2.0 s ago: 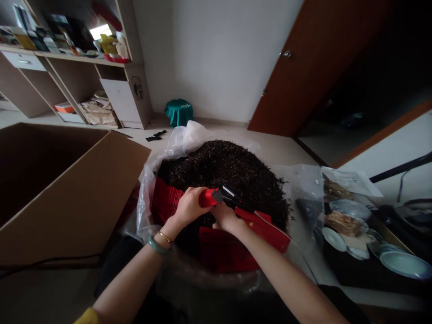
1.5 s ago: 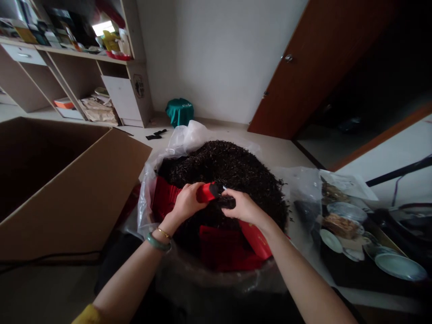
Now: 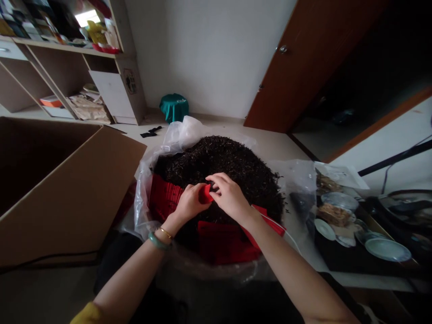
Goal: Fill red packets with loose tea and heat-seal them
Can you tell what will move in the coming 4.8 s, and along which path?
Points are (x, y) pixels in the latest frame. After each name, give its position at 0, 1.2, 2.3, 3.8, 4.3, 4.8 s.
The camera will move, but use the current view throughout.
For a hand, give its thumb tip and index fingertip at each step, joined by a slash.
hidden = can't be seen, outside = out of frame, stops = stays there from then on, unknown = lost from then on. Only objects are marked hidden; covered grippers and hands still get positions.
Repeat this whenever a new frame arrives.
red tea packet with gold label: (206, 193) (207, 196) (210, 198) (211, 204) (213, 195) (205, 191)
left hand: (208, 201)/(207, 186) (210, 202)/(209, 186) (214, 204)/(211, 188) (212, 213)/(215, 192) (214, 201)/(213, 188) (207, 198)/(206, 184)
right hand: (214, 191)/(204, 181) (212, 193)/(210, 195) (218, 196)/(214, 198) (215, 207)/(213, 206) (209, 195)/(212, 200) (216, 203)/(212, 196)

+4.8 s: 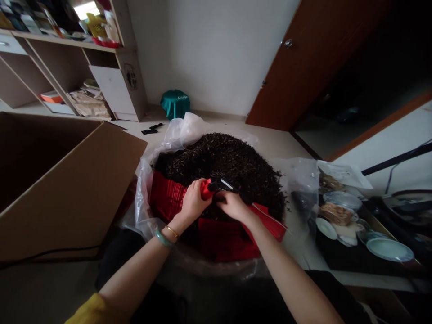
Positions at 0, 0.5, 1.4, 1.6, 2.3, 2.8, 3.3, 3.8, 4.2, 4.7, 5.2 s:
red tea packet with gold label: (206, 189) (205, 188) (204, 188) (201, 189) (216, 193) (217, 189) (212, 206) (210, 205) (209, 199) (209, 198) (212, 204)
left hand: (208, 196)/(207, 181) (210, 195)/(205, 181) (211, 195)/(204, 181) (211, 194)/(203, 182) (222, 204)/(214, 194) (218, 193)/(215, 187) (214, 186)/(213, 190) (221, 198)/(219, 194) (220, 196)/(216, 192) (218, 197)/(216, 191) (223, 203)/(220, 198)
right hand: (217, 201)/(213, 194) (210, 214)/(206, 205) (219, 180)/(215, 175) (210, 199)/(207, 191) (214, 179)/(216, 186) (219, 187)/(219, 181) (216, 187)/(220, 189) (215, 189)/(218, 191) (225, 193)/(227, 181) (231, 194)/(230, 183) (225, 197)/(221, 185)

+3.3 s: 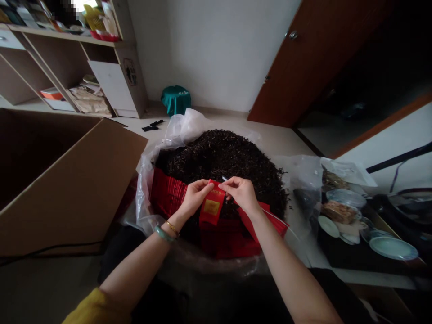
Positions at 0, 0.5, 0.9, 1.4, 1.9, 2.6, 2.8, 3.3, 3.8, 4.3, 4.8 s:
red tea packet with gold label: (213, 203) (211, 202) (211, 196) (210, 195) (213, 201) (215, 200) (215, 200) (213, 202) (214, 207) (214, 205) (216, 177)
black corded handheld heat sealer: (226, 183) (226, 183) (231, 186) (233, 185) (226, 187) (230, 187) (228, 188) (227, 187) (236, 179) (238, 179) (265, 169)
left hand: (215, 184)/(214, 187) (222, 196)/(220, 191) (221, 194)/(217, 189) (220, 194)/(217, 189) (224, 201)/(221, 195) (224, 200)/(221, 196) (225, 202)/(221, 198) (223, 191)/(220, 193) (221, 187)/(215, 196) (219, 186)/(220, 187) (197, 168)/(198, 166)
right hand: (217, 185)/(221, 187) (216, 186)/(219, 188) (227, 190)/(228, 178) (232, 191)/(231, 181) (226, 195)/(222, 182) (228, 193)/(225, 182) (227, 192)/(222, 185) (226, 191)/(222, 183) (221, 190)/(226, 176) (225, 189)/(227, 179) (249, 169)/(251, 162)

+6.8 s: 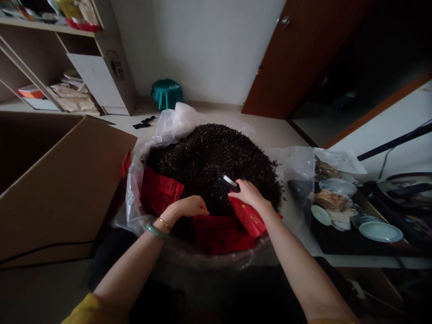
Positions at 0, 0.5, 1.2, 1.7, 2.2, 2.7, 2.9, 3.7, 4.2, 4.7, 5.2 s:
red tea packet with gold label: hidden (208, 192) (205, 197) (212, 184) (216, 183) (215, 189) (212, 189) (210, 195) (199, 181) (198, 179) (196, 178)
left hand: (207, 214)/(206, 220) (204, 186)/(205, 186) (207, 184)/(207, 189) (203, 184)/(206, 181) (204, 186)/(207, 174) (207, 197)/(215, 178) (208, 193)/(216, 183) (207, 200)/(211, 186) (200, 187)/(197, 175) stops
right hand: (230, 194)/(234, 186) (204, 203)/(209, 192) (215, 187)/(210, 174) (220, 183)/(222, 189) (217, 188)/(212, 183) (212, 187)/(206, 186) (211, 188)/(203, 189) (213, 184)/(200, 191) (211, 197)/(205, 190) (200, 219)/(192, 203) (211, 203)/(208, 195)

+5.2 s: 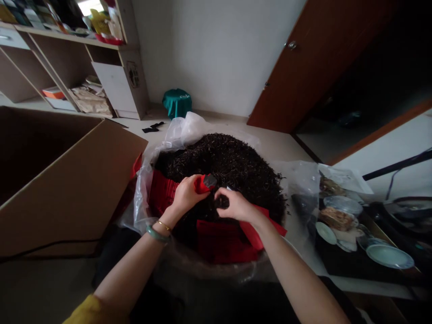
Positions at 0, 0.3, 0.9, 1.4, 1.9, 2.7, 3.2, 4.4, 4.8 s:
red tea packet with gold label: (204, 184) (205, 186) (205, 187) (202, 186) (200, 186) (204, 190) (210, 192) (218, 194) (215, 205)
pinch of dark loose tea: (222, 202) (225, 176) (214, 182) hidden hidden hidden hidden hidden hidden
left hand: (207, 192)/(203, 179) (209, 195)/(205, 181) (209, 195)/(204, 180) (207, 193)/(203, 178) (206, 193)/(201, 178) (207, 197)/(207, 180) (212, 199)/(213, 196) (224, 203)/(223, 197) (218, 190)/(217, 188)
right hand: (218, 210)/(215, 201) (218, 183)/(218, 174) (217, 182)/(215, 183) (207, 215)/(201, 208) (216, 209)/(211, 205) (208, 196)/(207, 197) (208, 184)/(211, 188) (220, 187)/(221, 174) (220, 191)/(221, 195)

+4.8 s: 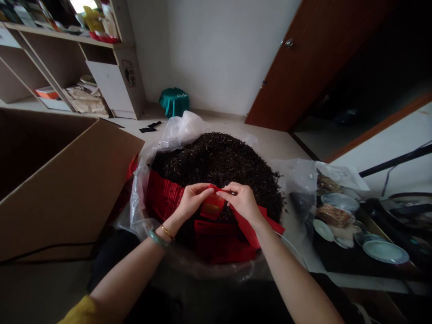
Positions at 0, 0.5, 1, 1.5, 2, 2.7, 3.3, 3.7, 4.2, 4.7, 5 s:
red tea packet with gold label: (213, 204) (210, 201) (208, 199) (212, 205) (212, 206) (212, 206) (210, 203) (209, 215) (188, 187) (133, 171) (131, 182)
black corded handheld heat sealer: (227, 192) (227, 192) (239, 185) (225, 193) (224, 194) (224, 193) (233, 180) (233, 185) (256, 177) (253, 178) (247, 182)
left hand: (215, 190)/(215, 187) (221, 198)/(219, 195) (219, 197)/(218, 193) (223, 207)/(220, 205) (224, 208)/(221, 204) (223, 206)/(218, 206) (218, 190)/(216, 191) (219, 192)/(213, 200) (188, 169)/(195, 174) (215, 221)/(216, 223) (210, 219)/(212, 225)
right hand: (217, 191)/(218, 195) (225, 186)/(223, 183) (235, 191)/(235, 184) (223, 199)/(218, 190) (223, 202)/(219, 189) (223, 198)/(219, 190) (224, 189)/(226, 175) (219, 194)/(223, 179) (241, 174)/(244, 171) (241, 175)/(242, 176) (235, 182)/(237, 183)

